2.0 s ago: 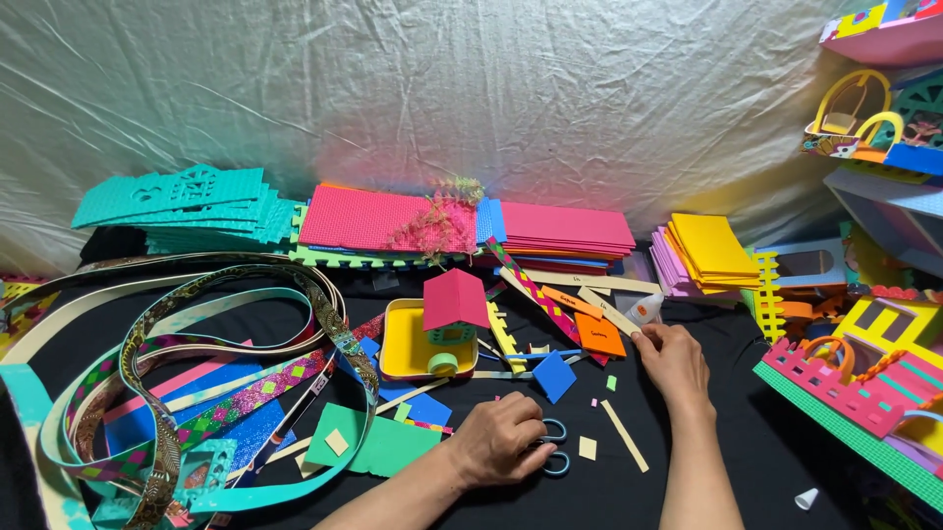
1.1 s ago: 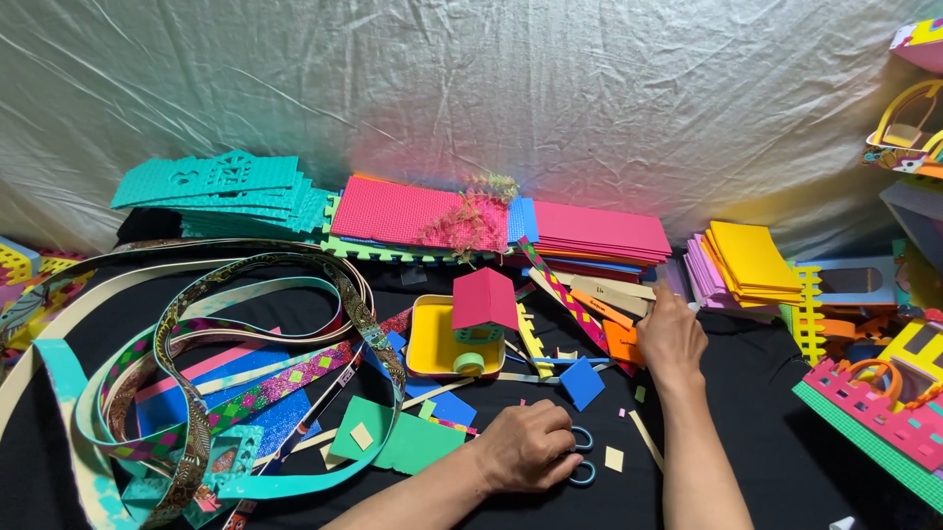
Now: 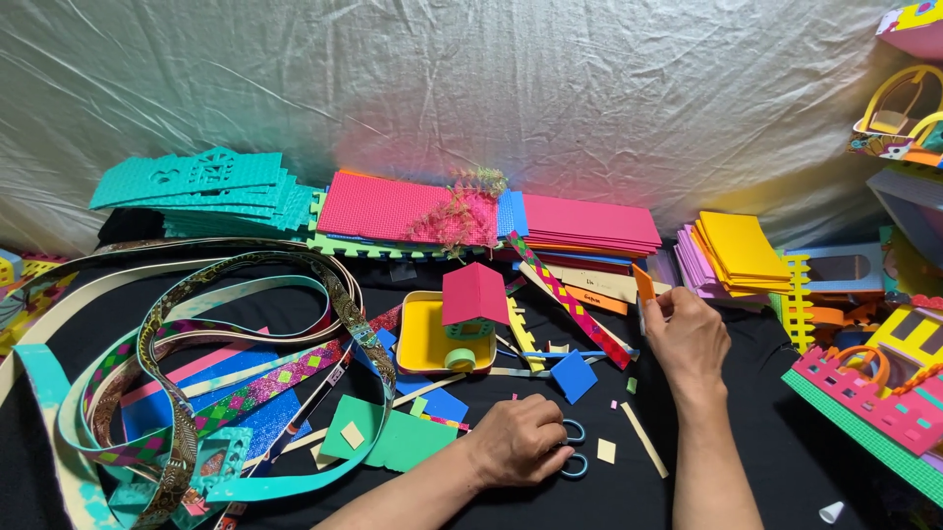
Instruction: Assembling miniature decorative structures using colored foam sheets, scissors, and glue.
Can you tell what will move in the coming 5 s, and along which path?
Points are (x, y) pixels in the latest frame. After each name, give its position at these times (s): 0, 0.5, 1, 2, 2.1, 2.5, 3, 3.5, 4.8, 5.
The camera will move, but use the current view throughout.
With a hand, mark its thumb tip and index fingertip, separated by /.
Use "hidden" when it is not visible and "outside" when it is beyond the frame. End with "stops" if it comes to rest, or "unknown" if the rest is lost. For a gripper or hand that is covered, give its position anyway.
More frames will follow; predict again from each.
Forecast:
orange foam square: (644, 290) (619, 297) stops
short pink diamond-patterned strip with cream back: (569, 300) (561, 288) (608, 284) (550, 312) (554, 304) (543, 307) (538, 288) (540, 287) (423, 208) (422, 207)
left hand: (570, 451)/(557, 441) (570, 451)/(557, 441) (569, 451)/(558, 441) (550, 375)/(536, 364) (536, 358)/(517, 320) (510, 335)/(508, 300) (497, 335)/(493, 296) (516, 345)/(523, 319) (409, 280)/(440, 297) (407, 282)/(440, 299)
right hand: (654, 304)/(662, 309) (581, 325)/(588, 316) (617, 311)/(613, 303) (612, 293)/(608, 281) (610, 295)/(610, 282) (592, 305)/(593, 285) (570, 329)/(577, 290) (563, 334)/(560, 285) (655, 293)/(650, 269) (662, 292)/(660, 279)

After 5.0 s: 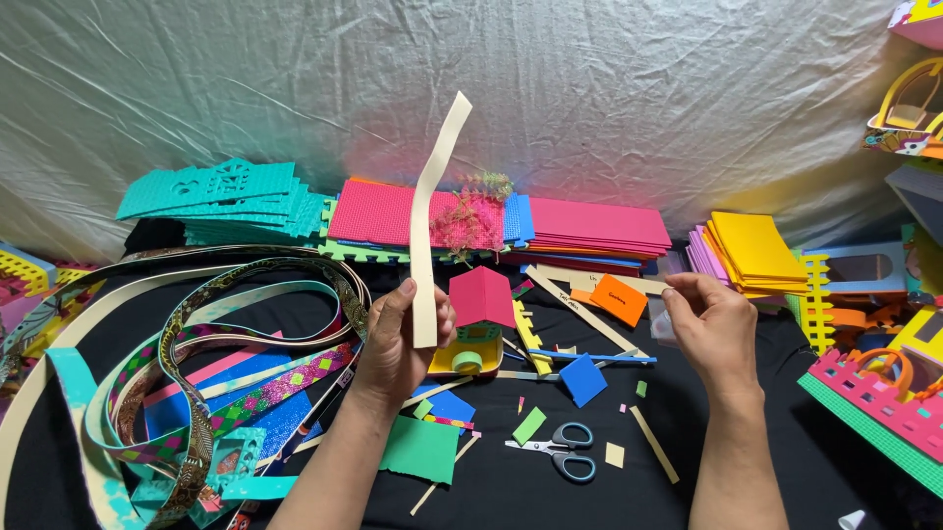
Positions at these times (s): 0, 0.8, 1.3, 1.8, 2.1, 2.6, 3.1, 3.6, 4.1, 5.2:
orange foam square: (619, 299) (609, 317) (605, 311) (623, 320) stops
short pink diamond-patterned strip with cream back: (421, 211) (438, 212) (457, 228) (507, 379) (603, 293) (664, 373) stops
green foam rectangle: (413, 446) (413, 446) (413, 446) (413, 446) (413, 446) (413, 446) (387, 448) (484, 361) (551, 304) (535, 341)
left hand: (411, 283)/(443, 300) (418, 288)/(446, 304) (427, 292)/(453, 319) (505, 381)/(485, 400) (391, 307)/(404, 297) (369, 481)/(360, 432) (325, 426)/(329, 418) (247, 395)/(258, 373) (328, 343)/(337, 308) (505, 378)/(501, 306)
right hand: (668, 293)/(666, 279) (639, 335)/(619, 325) (630, 325)/(620, 305) (570, 347)/(558, 347) (665, 321)/(642, 291) (482, 456)/(481, 436) (442, 465)/(433, 422) (535, 353)/(525, 347) (605, 313)/(606, 307) (544, 359)/(542, 332)

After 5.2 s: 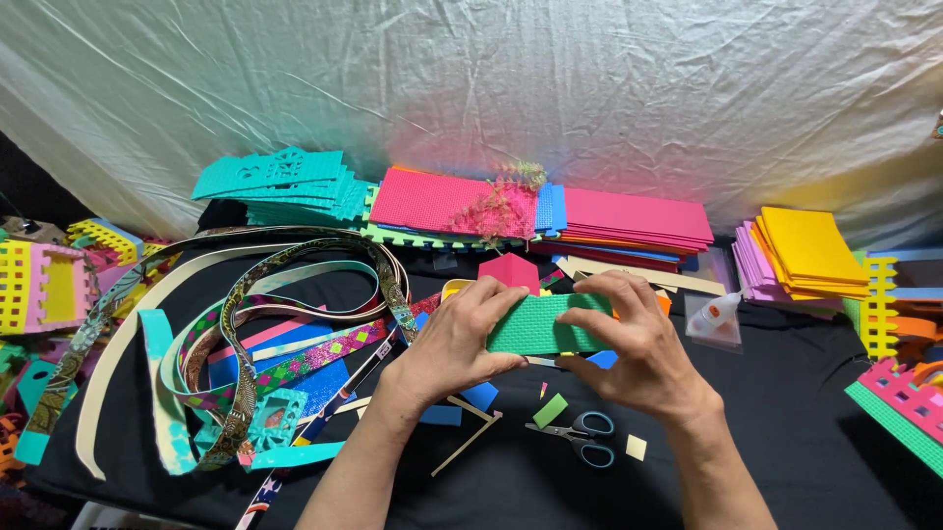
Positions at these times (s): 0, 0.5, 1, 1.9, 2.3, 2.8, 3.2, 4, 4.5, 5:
green foam rectangle: (548, 324) (542, 309) (512, 307) (543, 301) (528, 290) (551, 283) (274, 216) (321, 312) (279, 312) (295, 332)
left hand: (526, 363)/(525, 293) (492, 332)/(494, 242) (461, 293)/(464, 263) (487, 283)/(502, 271) (486, 274)/(503, 252) (509, 284)/(511, 255) (222, 257)/(203, 233) (280, 303)/(280, 267) (225, 315)/(215, 267) (241, 315)/(242, 269)
right hand: (565, 347)/(564, 320) (593, 326)/(592, 291) (552, 339)/(555, 289) (617, 297)/(634, 250) (574, 326)/(565, 264) (590, 313)/(604, 248) (738, 271)/(749, 245) (604, 315)/(605, 298) outside/(421, 522) (407, 529)/(424, 521)

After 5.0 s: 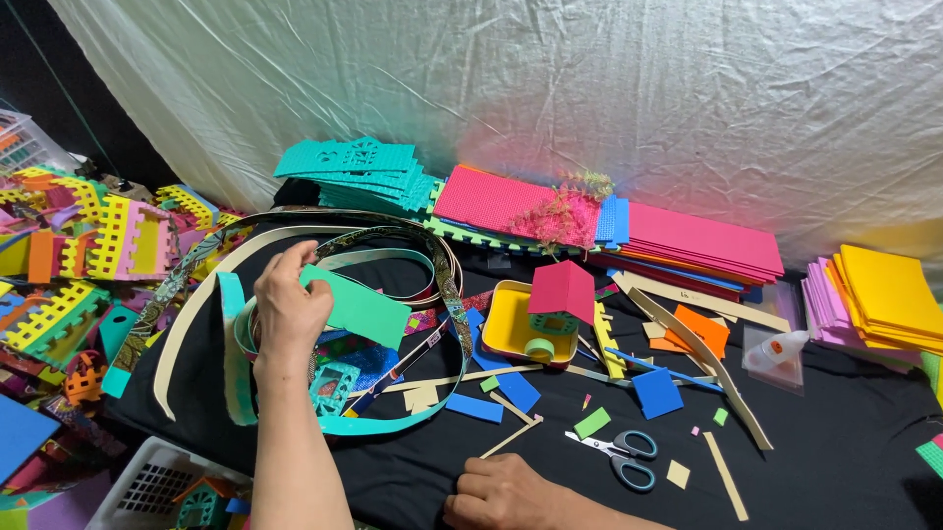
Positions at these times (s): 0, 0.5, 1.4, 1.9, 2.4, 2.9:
green foam rectangle: (355, 306) (363, 293) (437, 356) stops
long coiled pink and green patterned strip: (415, 322) (415, 322) (415, 322) (379, 338) (369, 350) (363, 352)
left hand: (308, 284)/(314, 242) (311, 271)/(322, 240) (356, 305)/(374, 304) (373, 335)/(367, 311) (382, 339)/(365, 308) (363, 312)/(363, 293)

